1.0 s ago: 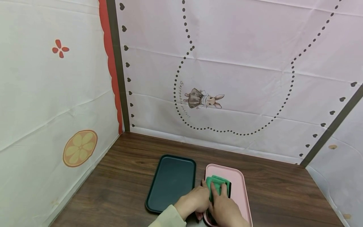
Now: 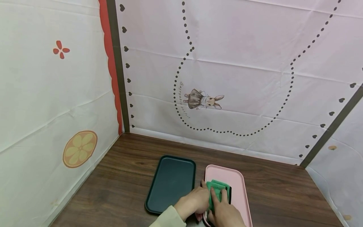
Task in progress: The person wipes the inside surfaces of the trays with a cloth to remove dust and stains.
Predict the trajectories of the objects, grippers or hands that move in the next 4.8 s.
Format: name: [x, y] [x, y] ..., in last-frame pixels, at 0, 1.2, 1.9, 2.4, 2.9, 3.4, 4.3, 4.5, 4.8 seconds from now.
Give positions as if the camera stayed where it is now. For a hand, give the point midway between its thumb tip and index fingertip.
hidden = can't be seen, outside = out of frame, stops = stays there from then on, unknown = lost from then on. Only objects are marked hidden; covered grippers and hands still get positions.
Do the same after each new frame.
green cloth: [219, 197] [225, 199] [230, 201] [234, 201] [234, 202] [235, 201] [234, 197] stops
right hand: [203, 199] [211, 200] [216, 202] [220, 203] [222, 204] [222, 202] [222, 196] stops

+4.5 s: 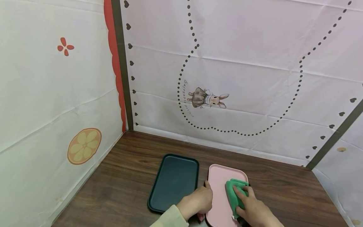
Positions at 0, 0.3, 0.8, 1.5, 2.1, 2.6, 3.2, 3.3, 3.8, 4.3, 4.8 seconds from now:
green cloth: [238, 196] [238, 195] [238, 192] [237, 188] [237, 184] [237, 184] [235, 184] [234, 184] [230, 182] [225, 181] [221, 180]
right hand: [225, 195] [225, 193] [225, 189] [225, 185] [224, 182] [224, 182] [222, 181] [221, 181] [218, 180] [213, 178] [208, 177]

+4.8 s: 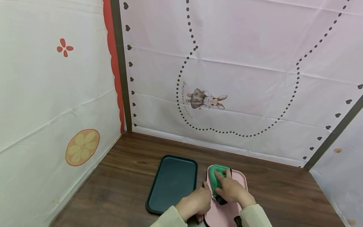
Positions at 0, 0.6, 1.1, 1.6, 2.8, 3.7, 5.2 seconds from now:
green cloth: [220, 181] [219, 181] [219, 182] [220, 184] [220, 191] [221, 195] [223, 197]
right hand: [207, 178] [207, 177] [207, 178] [207, 180] [206, 187] [206, 191] [209, 193]

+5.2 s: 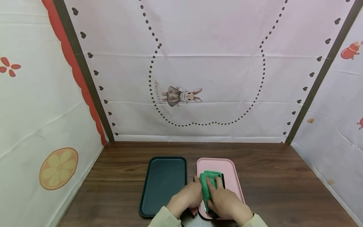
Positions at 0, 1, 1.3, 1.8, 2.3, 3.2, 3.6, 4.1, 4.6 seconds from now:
green cloth: [212, 189] [218, 189] [220, 189] [223, 189] [225, 189] [226, 189] [225, 188] [225, 184] [230, 178]
right hand: [199, 187] [205, 188] [206, 188] [210, 188] [212, 189] [214, 189] [214, 187] [214, 183] [220, 176]

